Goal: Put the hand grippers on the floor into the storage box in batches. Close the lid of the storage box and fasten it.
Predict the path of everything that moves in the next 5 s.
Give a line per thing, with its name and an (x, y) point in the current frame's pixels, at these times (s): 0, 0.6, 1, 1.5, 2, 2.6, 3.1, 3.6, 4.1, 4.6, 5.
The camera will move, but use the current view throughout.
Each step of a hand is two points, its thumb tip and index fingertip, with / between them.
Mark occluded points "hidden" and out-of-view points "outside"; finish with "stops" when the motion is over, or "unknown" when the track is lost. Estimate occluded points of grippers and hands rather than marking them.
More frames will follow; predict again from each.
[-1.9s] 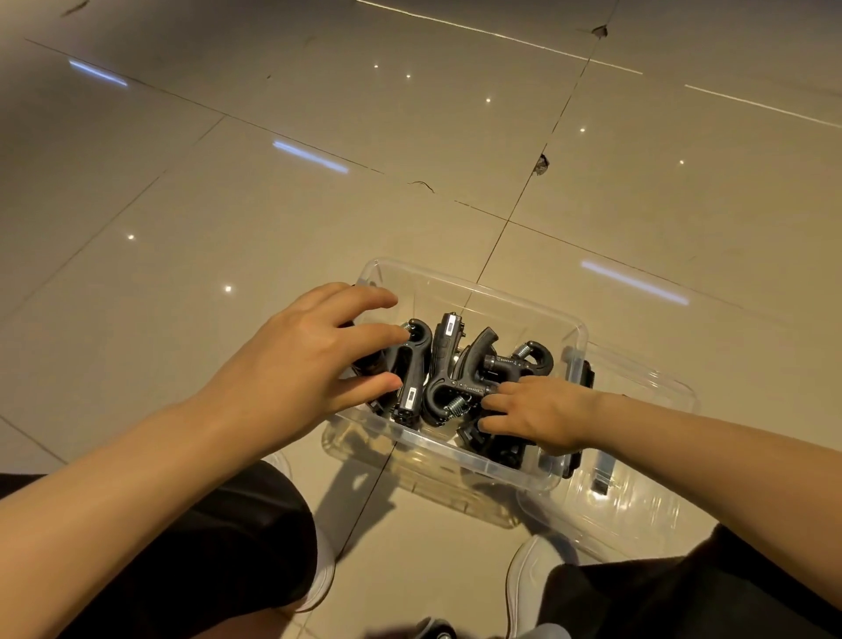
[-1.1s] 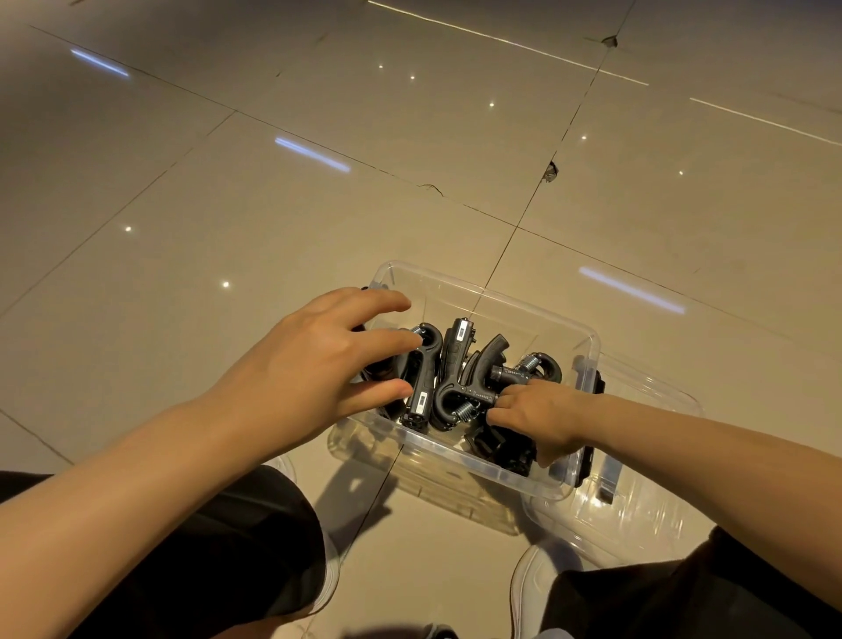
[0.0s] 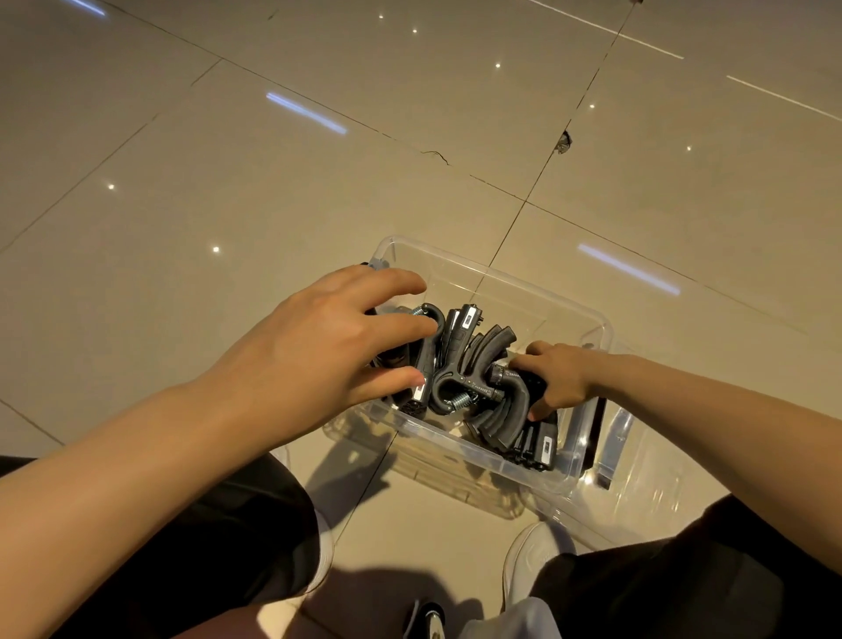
clear lid with black handle: (618, 445) (618, 445) (618, 445) (618, 445) (618, 445) (618, 445) (618, 445) (618, 445) (618, 445) (619, 436) (722, 440)
dark gray spring hand gripper: (392, 353) (375, 332) (381, 354) (420, 360) (405, 359) (406, 354) (417, 351) stops
left hand: (422, 365)/(422, 324) (424, 358)/(428, 302) (427, 400)/(429, 334) (388, 450)/(386, 324) (383, 355)/(364, 313) (378, 356)/(368, 315) (403, 363)/(404, 311) (580, 492)/(586, 431) (573, 488)/(582, 429) (572, 486)/(581, 427) (584, 495)/(598, 431)
right hand: (527, 416)/(504, 363) (507, 370)/(481, 322) (415, 396)/(407, 261) (467, 359)/(436, 303) (433, 333)/(387, 305) (441, 337)/(402, 300) (582, 454)/(528, 406) (672, 531)/(695, 478) (666, 514)/(693, 513) (689, 505)/(697, 490) (755, 507)/(793, 484)

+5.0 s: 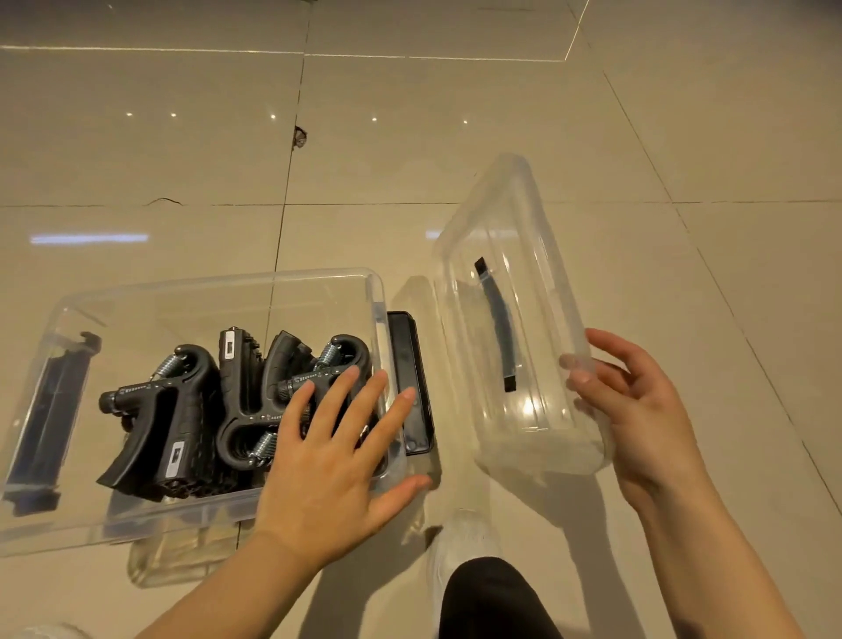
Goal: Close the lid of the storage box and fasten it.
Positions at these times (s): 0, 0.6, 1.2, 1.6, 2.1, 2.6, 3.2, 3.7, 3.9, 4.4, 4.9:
clear plastic storage box: (208, 411) (208, 411) (208, 411) (208, 411) (208, 411) (208, 411) (208, 411) (208, 411) (208, 411) (216, 397) outside
clear lid with black handle: (516, 323) (221, 386) (221, 389) (214, 390) (224, 390) (241, 393) (242, 394) (226, 390) (240, 386) (254, 375) outside
left hand: (419, 468)/(403, 388) (192, 430)/(166, 358) (238, 451)/(201, 378) (234, 448)/(204, 380) (108, 455)/(62, 393) (8, 473)/outside (25, 462)/outside (119, 392)/(65, 332) (174, 372)/(162, 326) (190, 366)/(174, 306) outside/(270, 571)
right hand: (566, 370)/(583, 327) (334, 501)/(270, 484) (371, 421)/(424, 357) (363, 435)/(406, 358) (215, 486)/(223, 387) (75, 515)/(112, 420) (74, 512)/(120, 423) (132, 451)/(156, 373) (194, 419)/(210, 362) (254, 392)/(235, 352) outside/(267, 626)

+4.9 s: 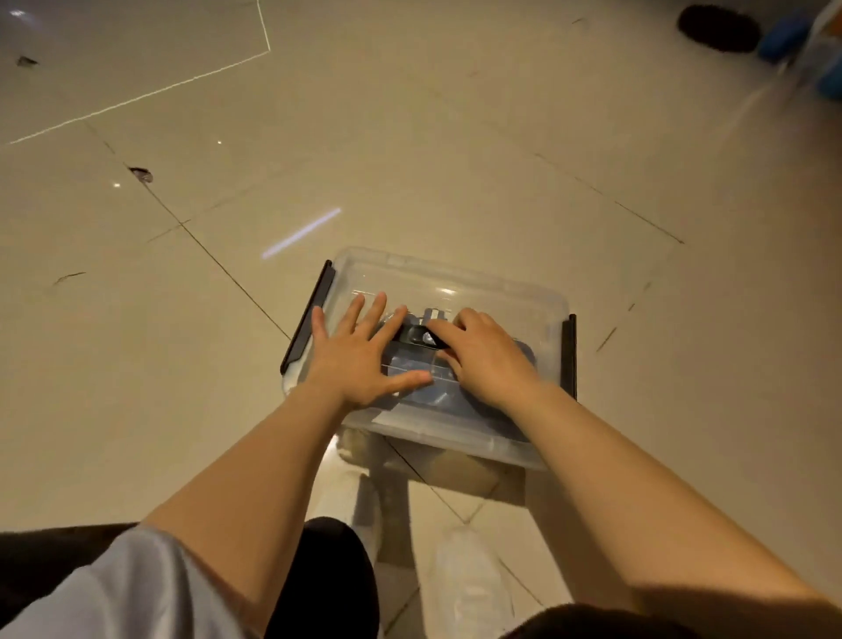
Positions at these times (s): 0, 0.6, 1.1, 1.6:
clear plastic storage box: (432, 372) outside outside outside
clear lid with black handle: (432, 353) outside outside outside
left hand: (430, 371)/(405, 297) outside/(684, 575) outside outside
right hand: (436, 348)/(422, 316) outside/(698, 603) outside outside

